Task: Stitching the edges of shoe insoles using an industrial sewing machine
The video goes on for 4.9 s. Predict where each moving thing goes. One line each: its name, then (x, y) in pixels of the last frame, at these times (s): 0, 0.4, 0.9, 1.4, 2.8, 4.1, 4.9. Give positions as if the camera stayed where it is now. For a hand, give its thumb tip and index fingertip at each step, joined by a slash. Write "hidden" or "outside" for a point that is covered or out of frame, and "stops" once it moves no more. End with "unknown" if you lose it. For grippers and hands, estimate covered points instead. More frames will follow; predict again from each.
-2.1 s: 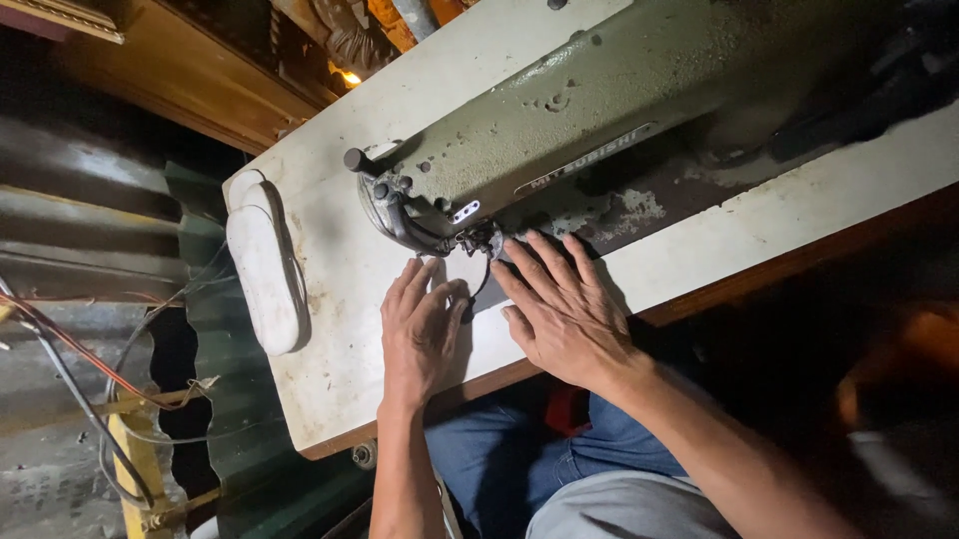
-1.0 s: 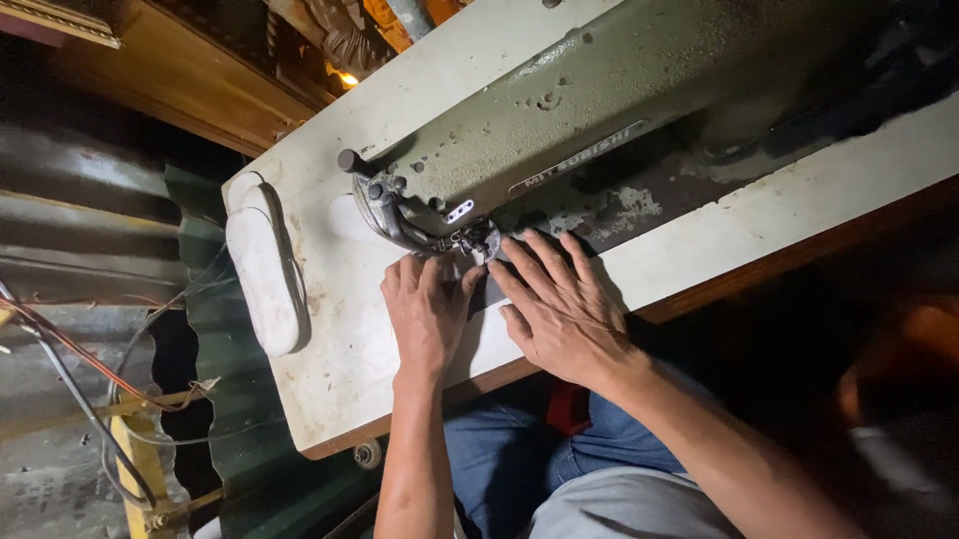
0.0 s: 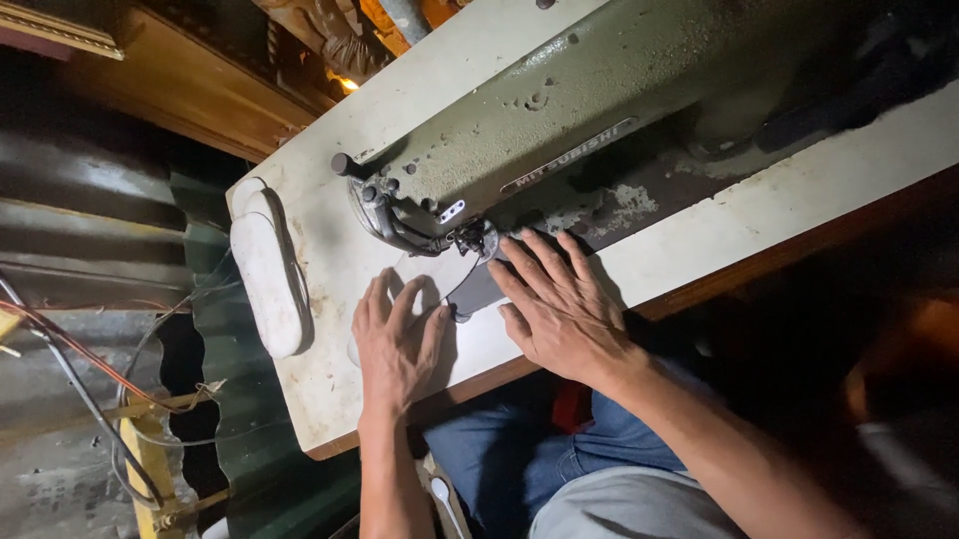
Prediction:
white shoe insole: (415, 299) (452, 328) (475, 323) (470, 311) (463, 281) (454, 257) (440, 214)
left hand: (446, 306)/(423, 277) (463, 374)/(436, 337) (515, 414)/(478, 359) (511, 398)/(479, 349) (504, 351)/(470, 309) (484, 318)/(453, 274) (461, 299)/(441, 255)

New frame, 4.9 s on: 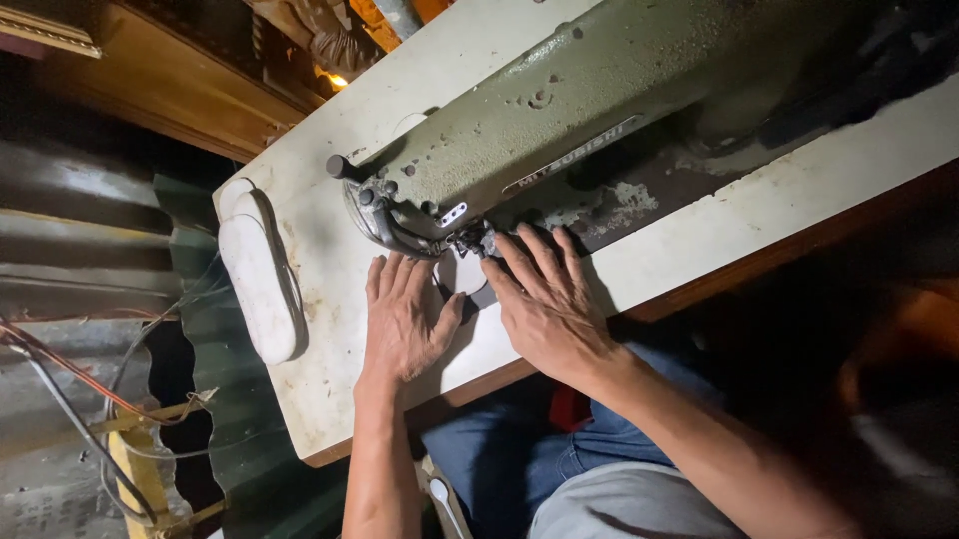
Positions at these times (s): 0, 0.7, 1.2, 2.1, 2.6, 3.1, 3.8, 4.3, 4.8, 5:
white shoe insole: (437, 214) (428, 196) (414, 242) (435, 317) (481, 317) (480, 319) (475, 300) (466, 282) (458, 273) (457, 267)
left hand: (461, 301)/(440, 257) (453, 289)/(429, 241) (464, 289)/(436, 274) (488, 327)/(459, 294) (517, 371)/(497, 329) (510, 403)/(481, 351) (491, 387)/(470, 344) (490, 362)/(469, 314) (484, 351)/(459, 299) (479, 352)/(456, 299)

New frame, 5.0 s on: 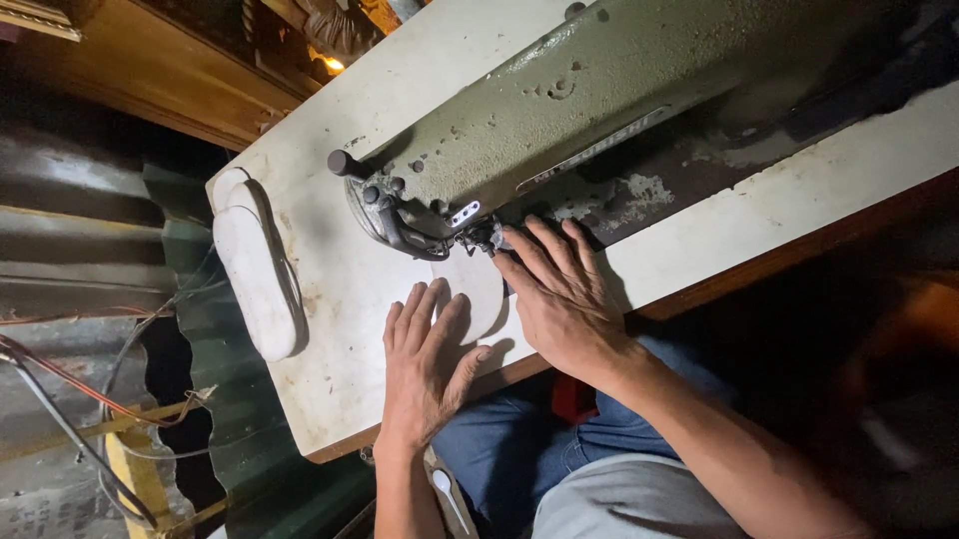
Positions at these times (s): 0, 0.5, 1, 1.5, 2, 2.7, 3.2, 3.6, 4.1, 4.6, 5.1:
white shoe insole: (462, 264) (455, 257) (441, 239) (433, 230) (423, 229) (412, 240) (411, 303) (426, 312) (483, 321) (482, 308) (473, 297)
left hand: (486, 352)/(461, 297) (468, 332)/(453, 291) (472, 314)/(446, 271) (473, 313)/(448, 270) (466, 300)/(445, 263) (471, 294)/(442, 256) (489, 317)/(459, 278) (481, 346)/(434, 314) (548, 395)/(510, 350) (548, 396)/(511, 351) (532, 386)/(500, 348)

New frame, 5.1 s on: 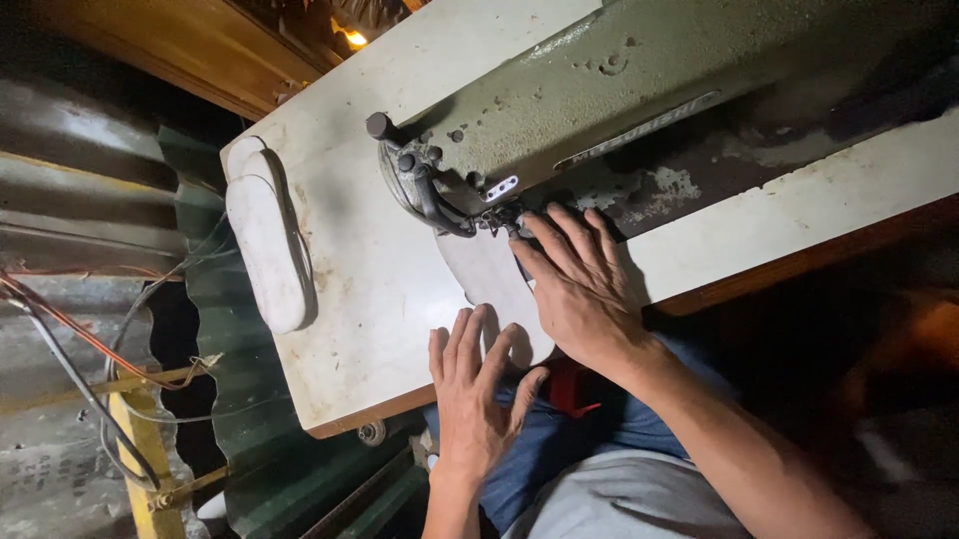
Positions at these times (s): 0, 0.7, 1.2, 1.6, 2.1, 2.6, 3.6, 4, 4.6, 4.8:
white shoe insole: (489, 279) (484, 265) (481, 257) (477, 249) (474, 226) (463, 199) (446, 178) (440, 173) (407, 237) (418, 278)
left hand: (542, 372)/(513, 332) (528, 350)/(505, 319) (531, 329)/(498, 303) (525, 320)/(491, 289) (517, 311)/(470, 246) (504, 296)/(464, 215) (485, 272)/(455, 212) (473, 266)/(450, 213) (492, 294)/(449, 243) (504, 319)/(460, 265)

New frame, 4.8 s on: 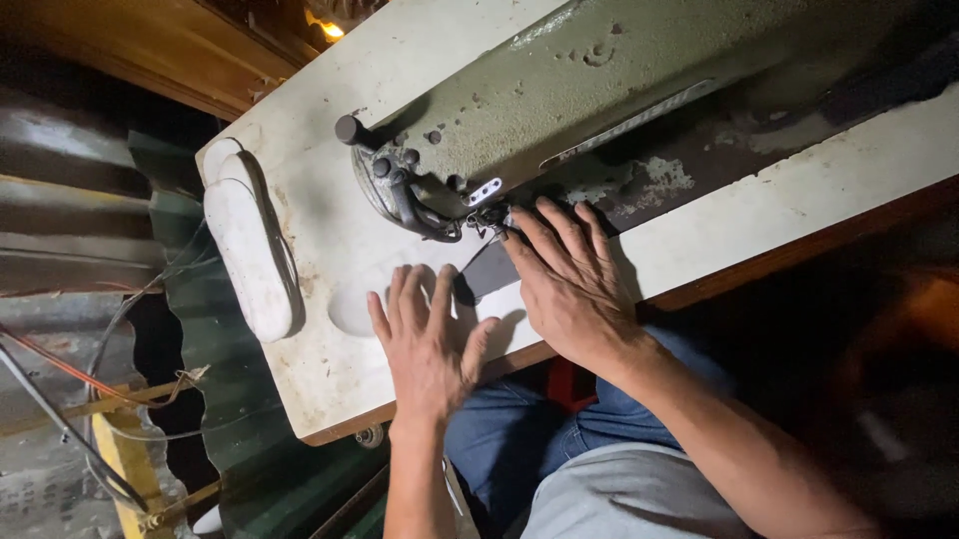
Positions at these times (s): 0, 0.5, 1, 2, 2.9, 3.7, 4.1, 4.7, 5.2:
white shoe insole: (406, 283) (500, 306) (505, 306) (497, 289) (489, 269) (484, 257) (479, 249) (486, 251) (466, 231)
left hand: (497, 321)/(449, 267) (582, 383)/(531, 321) (549, 398)/(518, 334) (517, 377)/(502, 331) (506, 353)/(497, 320) (487, 336)/(492, 316) (492, 325)/(487, 306) (513, 308)/(503, 304) (473, 270)/(475, 275)
right hand: (524, 273)/(505, 240) (529, 271)/(507, 239) (530, 264)/(512, 235) (531, 268)/(512, 235) (523, 266)/(511, 232) (514, 269)/(512, 224) (511, 268)/(512, 223) (516, 271)/(526, 215) (523, 271)/(533, 212)

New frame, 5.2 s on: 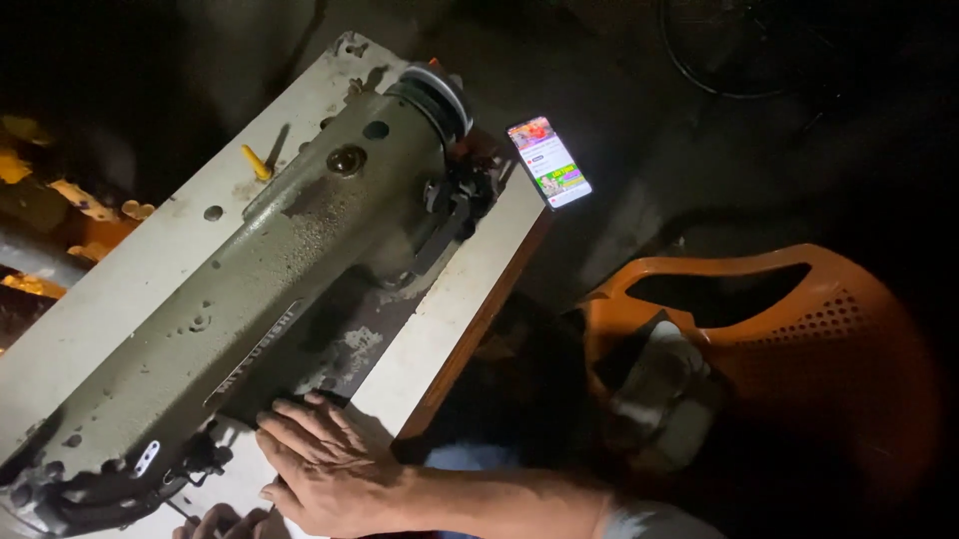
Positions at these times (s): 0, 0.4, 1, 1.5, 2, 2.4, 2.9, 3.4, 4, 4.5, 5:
white shoe insole: (228, 479) (229, 489) (154, 450) (150, 437) (129, 474) (125, 505) outside outside outside outside (253, 534)
left hand: (253, 514)/(258, 518) (251, 512)/(247, 515) (248, 511)/(206, 511) (247, 504)/(194, 476) (238, 518)/(172, 489) (112, 525)/(66, 473) outside outside outside outside outside
right hand: (266, 494)/(260, 434) (279, 484)/(274, 456) (263, 492)/(246, 449) (260, 497)/(243, 457) (262, 493)/(242, 456) (258, 489)/(240, 457) (270, 480)/(242, 453) (273, 485)/(241, 454) (268, 484)/(245, 461) stops

